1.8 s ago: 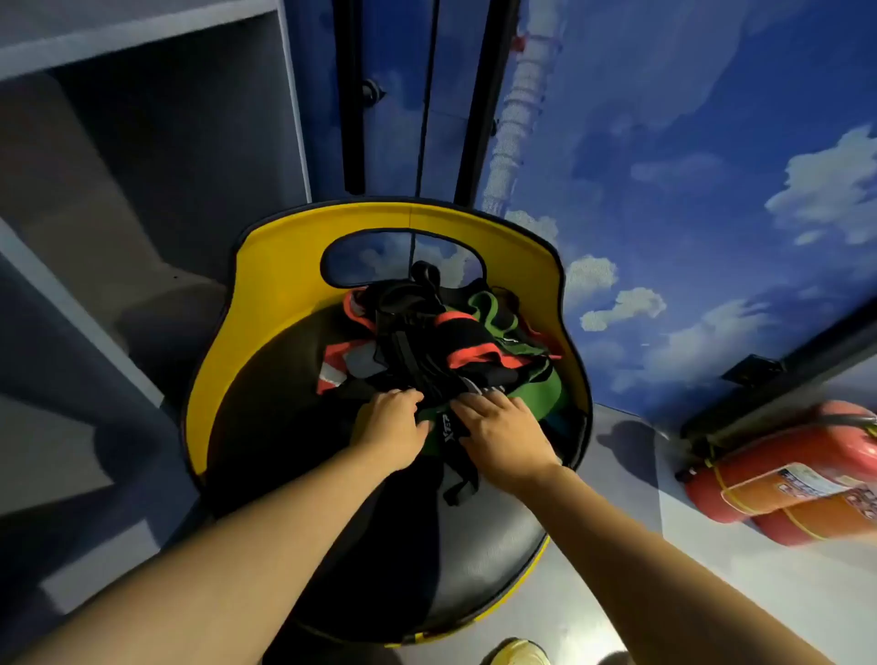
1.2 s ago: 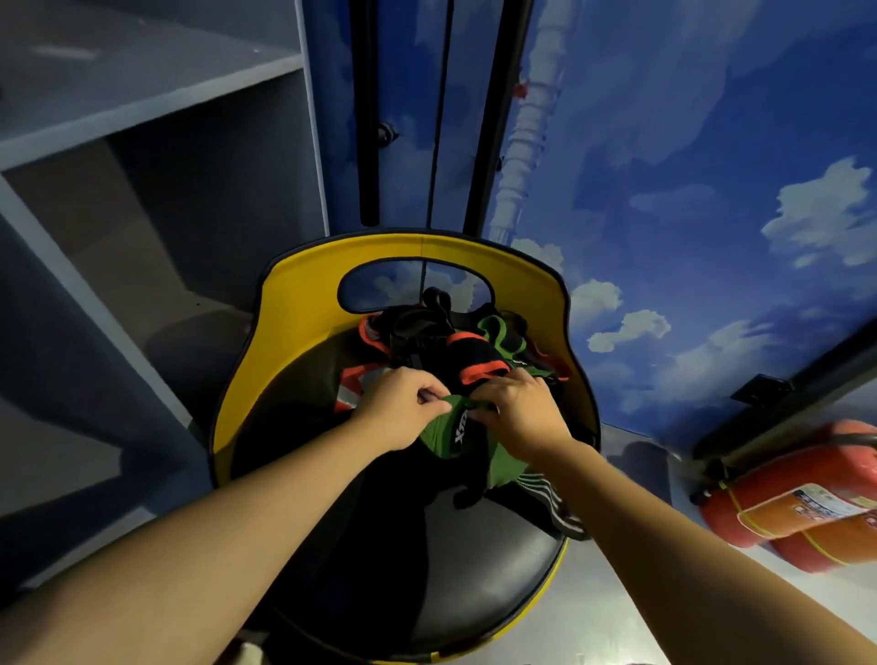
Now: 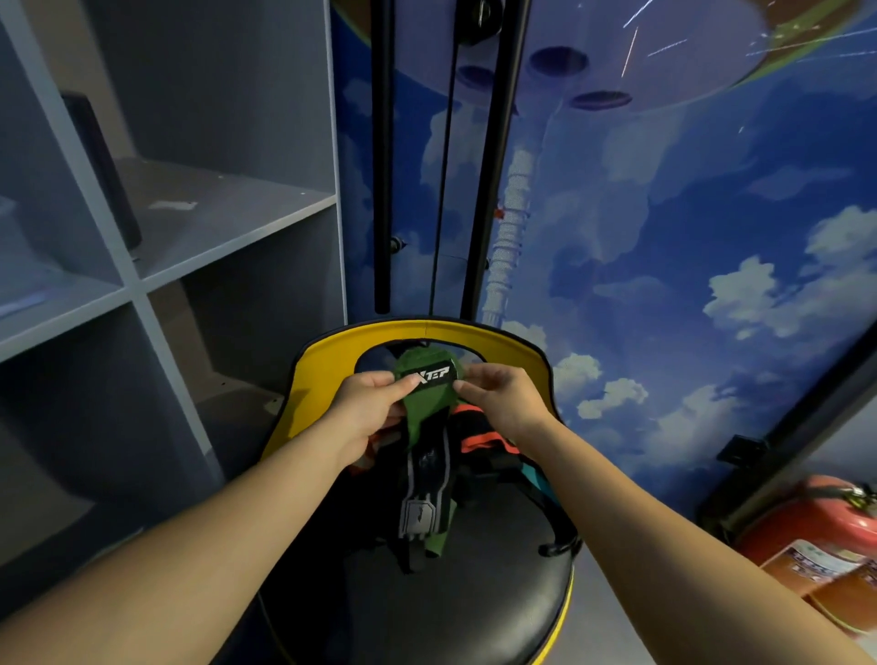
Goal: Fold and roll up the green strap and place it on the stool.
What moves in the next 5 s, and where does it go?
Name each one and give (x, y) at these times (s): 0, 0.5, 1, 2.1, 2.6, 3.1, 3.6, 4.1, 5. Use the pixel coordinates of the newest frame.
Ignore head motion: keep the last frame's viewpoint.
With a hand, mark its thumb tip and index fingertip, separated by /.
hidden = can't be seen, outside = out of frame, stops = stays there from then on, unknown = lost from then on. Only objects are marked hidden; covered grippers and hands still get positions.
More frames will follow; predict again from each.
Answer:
green XTEP wrist strap: (426, 404) (420, 408) (413, 417) (401, 430) (397, 419) (391, 406) (395, 490) (413, 555) (409, 530)
black wrist wrap with grey stripes: (425, 487) (433, 466) (446, 459) (467, 488) (450, 522) stops
left hand: (421, 378)/(419, 383) (419, 361)/(414, 362) (400, 358)/(405, 361) (384, 345)/(392, 331) (376, 320)/(385, 303) (360, 244)/(381, 243) (364, 224)/(390, 240) (395, 391)/(391, 385) (403, 412)/(400, 411)
right hand: (454, 385)/(451, 377) (442, 420)/(455, 433) (452, 428)/(471, 430) (468, 417)/(464, 427) (447, 306)/(439, 312) (438, 247)/(438, 252) (468, 224)/(461, 247) (445, 393)/(453, 407) (522, 442)/(518, 444)

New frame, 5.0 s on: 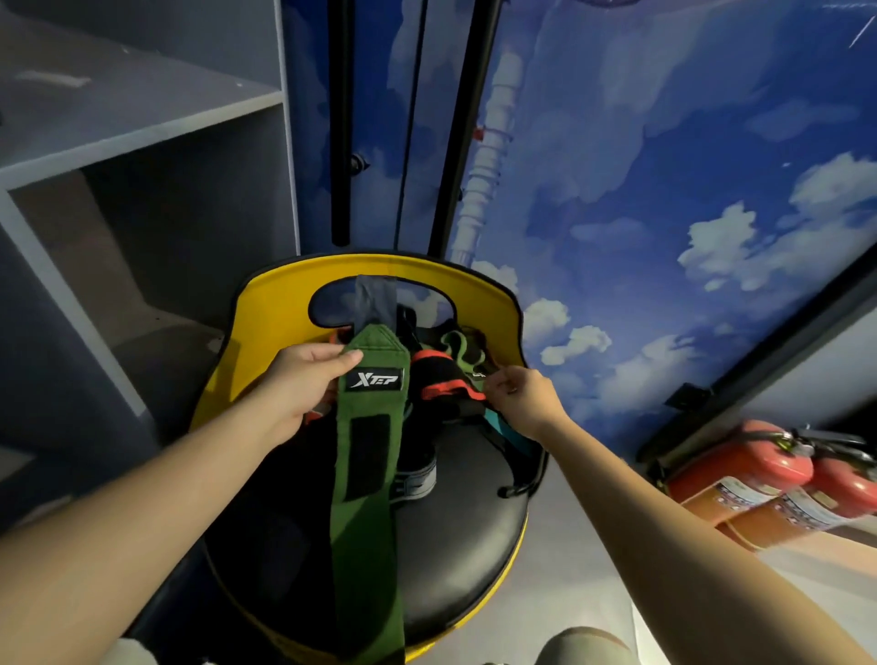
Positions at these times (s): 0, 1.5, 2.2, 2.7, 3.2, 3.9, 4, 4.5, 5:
green XTEP wrist strap: (367, 480) (381, 463) (359, 440) (346, 438) (319, 430) (398, 630) (404, 623) (409, 594) (427, 576)
green XTEP wrist strap: (466, 351) (477, 345) (475, 320) (479, 317) (482, 297) (370, 418) (368, 414) (389, 380) (409, 372)
left hand: (363, 355)/(359, 354) (386, 342)/(384, 340) (339, 283)/(373, 270) (340, 247)/(364, 221) (311, 177)/(335, 151) (360, 196)/(358, 129) (356, 192)/(353, 125) (333, 138)/(364, 100) (341, 128)/(378, 94)
right hand: (490, 389)/(486, 391) (512, 342)/(511, 346) (503, 282)/(490, 264) (495, 201)/(494, 203) (562, 76)/(544, 81) (472, 48)/(478, 79) (469, 100)/(469, 118) (476, 148)/(454, 157) (483, 118)/(454, 112)

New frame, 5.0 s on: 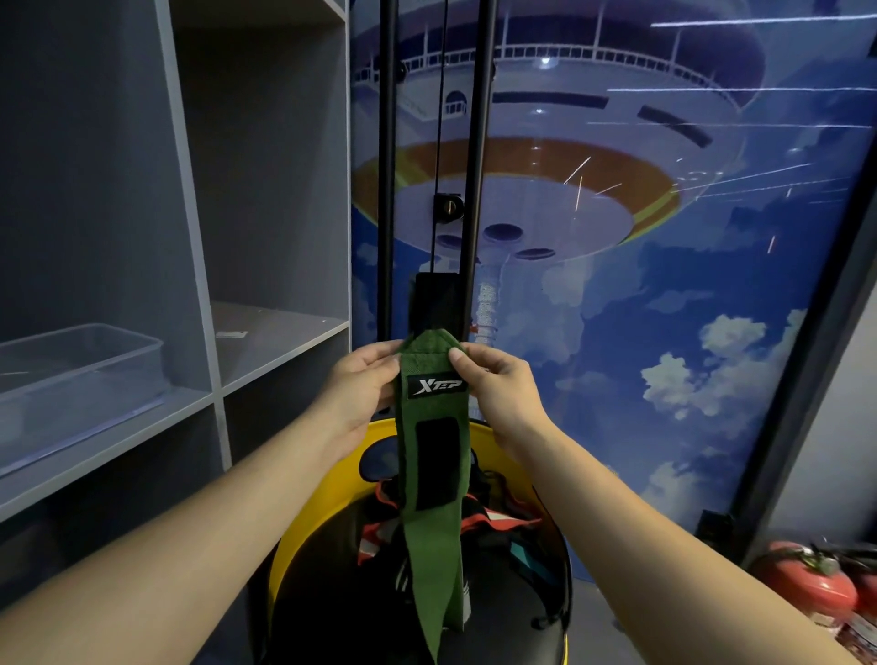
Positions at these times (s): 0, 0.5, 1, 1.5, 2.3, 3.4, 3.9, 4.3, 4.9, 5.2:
green XTEP wrist strap: (451, 576) (449, 577) (428, 492) (416, 485) (401, 531) (338, 590) (321, 571) (323, 588) stops
green XTEP wrist strap: (434, 466) (428, 475) (437, 485) (421, 485) (404, 530) (338, 590) (321, 571) (323, 588) stops
left hand: (400, 360)/(414, 345) (408, 367)/(414, 355) (405, 355)/(423, 341) (399, 345)/(399, 333) (378, 398)/(385, 403) (334, 484)/(329, 491) (321, 485)/(318, 481) (328, 516)/(327, 503) (331, 536)/(328, 520) (319, 570)/(314, 551)
right hand: (452, 353)/(442, 350) (450, 355)/(461, 347) (441, 337)/(430, 337) (439, 343)/(433, 340) (430, 395)/(427, 398) (366, 482)/(365, 489) (354, 480)/(356, 482) (357, 506)/(364, 493) (360, 544)/(364, 526) (353, 584)/(356, 562)

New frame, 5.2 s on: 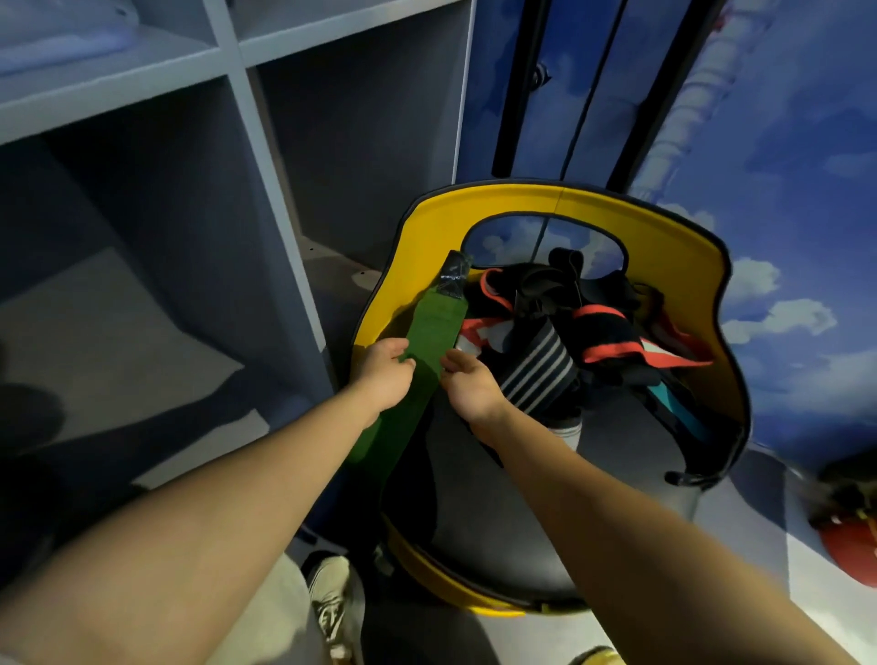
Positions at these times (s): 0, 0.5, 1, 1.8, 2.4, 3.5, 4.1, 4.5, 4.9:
green XTEP wrist strap: (415, 377) (401, 393) (405, 390) (433, 434) (441, 444) (449, 440) stops
green XTEP wrist strap: (415, 377) (401, 393) (405, 390) (433, 434) (441, 444) (449, 440) stops
left hand: (409, 362)/(403, 338) (367, 420)/(366, 401) (359, 427)/(362, 417) (406, 466)/(407, 439) (432, 494)/(426, 486) (445, 550)/(445, 542) (431, 554)/(442, 543) (434, 549)/(443, 541) (468, 583)/(465, 546)
right hand: (448, 386)/(452, 359) (425, 456)/(428, 428) (419, 456)/(418, 429) (465, 461)/(465, 433) (462, 506)/(459, 502) (498, 575)/(504, 543) (498, 569)/(483, 531) (491, 569)/(485, 542) (489, 570)/(488, 541)

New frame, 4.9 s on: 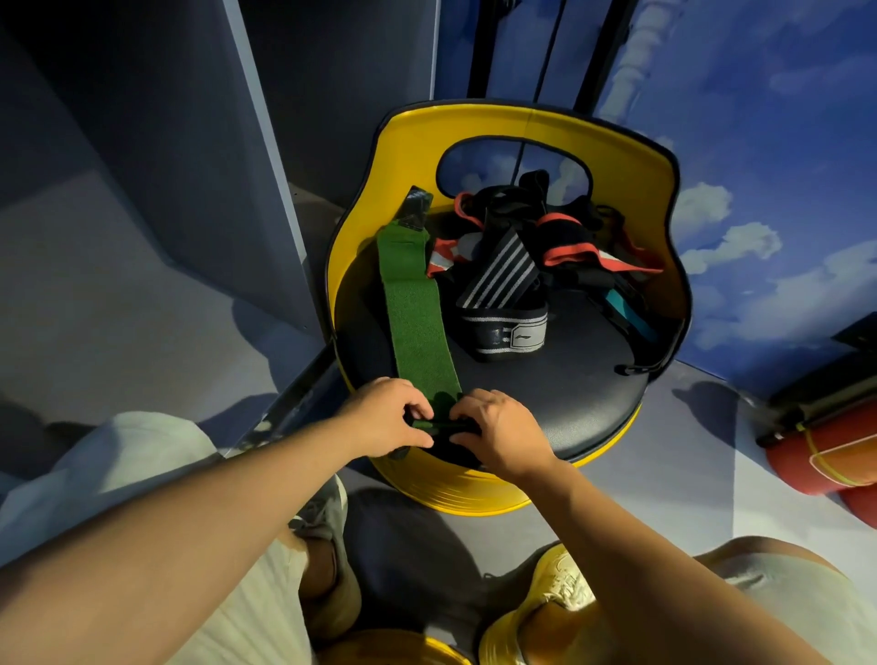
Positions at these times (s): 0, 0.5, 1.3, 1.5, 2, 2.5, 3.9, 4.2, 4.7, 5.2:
green XTEP wrist strap: (417, 326) (410, 322) (409, 321) (410, 323) (412, 319) (417, 315) (417, 309) stops
green XTEP wrist strap: (417, 326) (410, 322) (409, 321) (410, 323) (412, 319) (417, 315) (417, 309) stops
left hand: (433, 440)/(431, 415) (419, 416)/(423, 410) (420, 422)/(420, 418) (423, 420)/(421, 418) (421, 423)/(422, 403) (408, 404)/(407, 390) (406, 373)/(403, 372) (408, 393)/(400, 374) (401, 373)/(393, 365) (412, 366)/(400, 357)
right hand: (453, 434)/(453, 413) (453, 412)/(448, 404) (451, 436)/(445, 408) (454, 431)/(444, 406) (452, 433)/(451, 408) (450, 406)/(446, 391) (449, 371)/(461, 378) (452, 395)/(459, 368) (447, 381)/(455, 366) (455, 365)/(460, 360)

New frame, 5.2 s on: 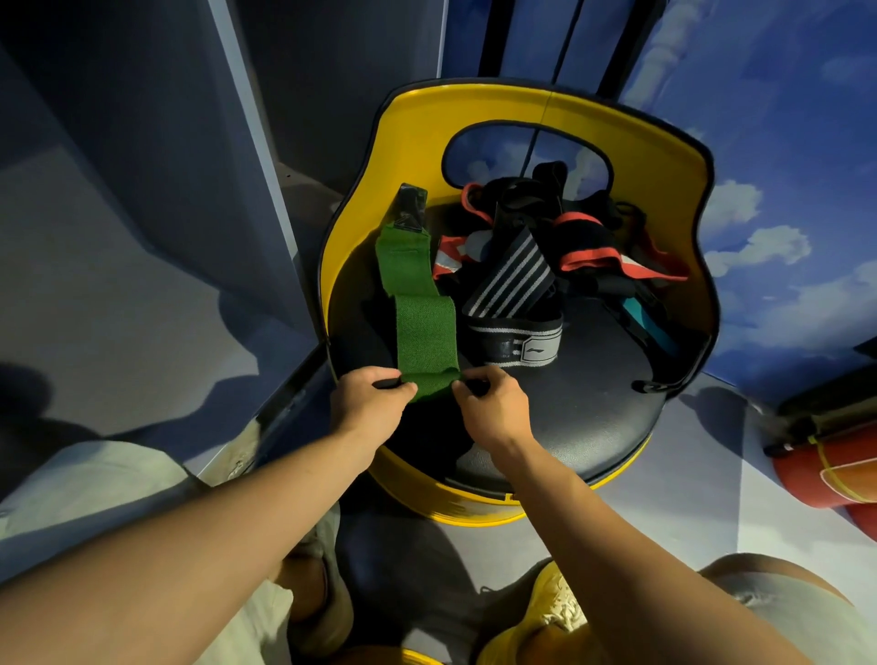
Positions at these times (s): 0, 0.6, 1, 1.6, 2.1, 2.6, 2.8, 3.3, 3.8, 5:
left hand: (412, 381)/(399, 369) (404, 361)/(393, 366) (409, 362)/(402, 362) (410, 369)/(402, 371) (420, 363)/(410, 360) (407, 384)/(395, 375) (407, 357)/(392, 363) (406, 387)/(394, 366) (401, 359)/(385, 368) (405, 338)/(385, 352)
right hand: (460, 380)/(465, 373) (451, 365)/(463, 366) (455, 388)/(459, 364) (457, 376)/(464, 377) (454, 392)/(459, 366) (453, 386)/(455, 395) (454, 364)/(461, 373) (456, 393)/(461, 365) (451, 369)/(464, 399) (447, 347)/(459, 356)

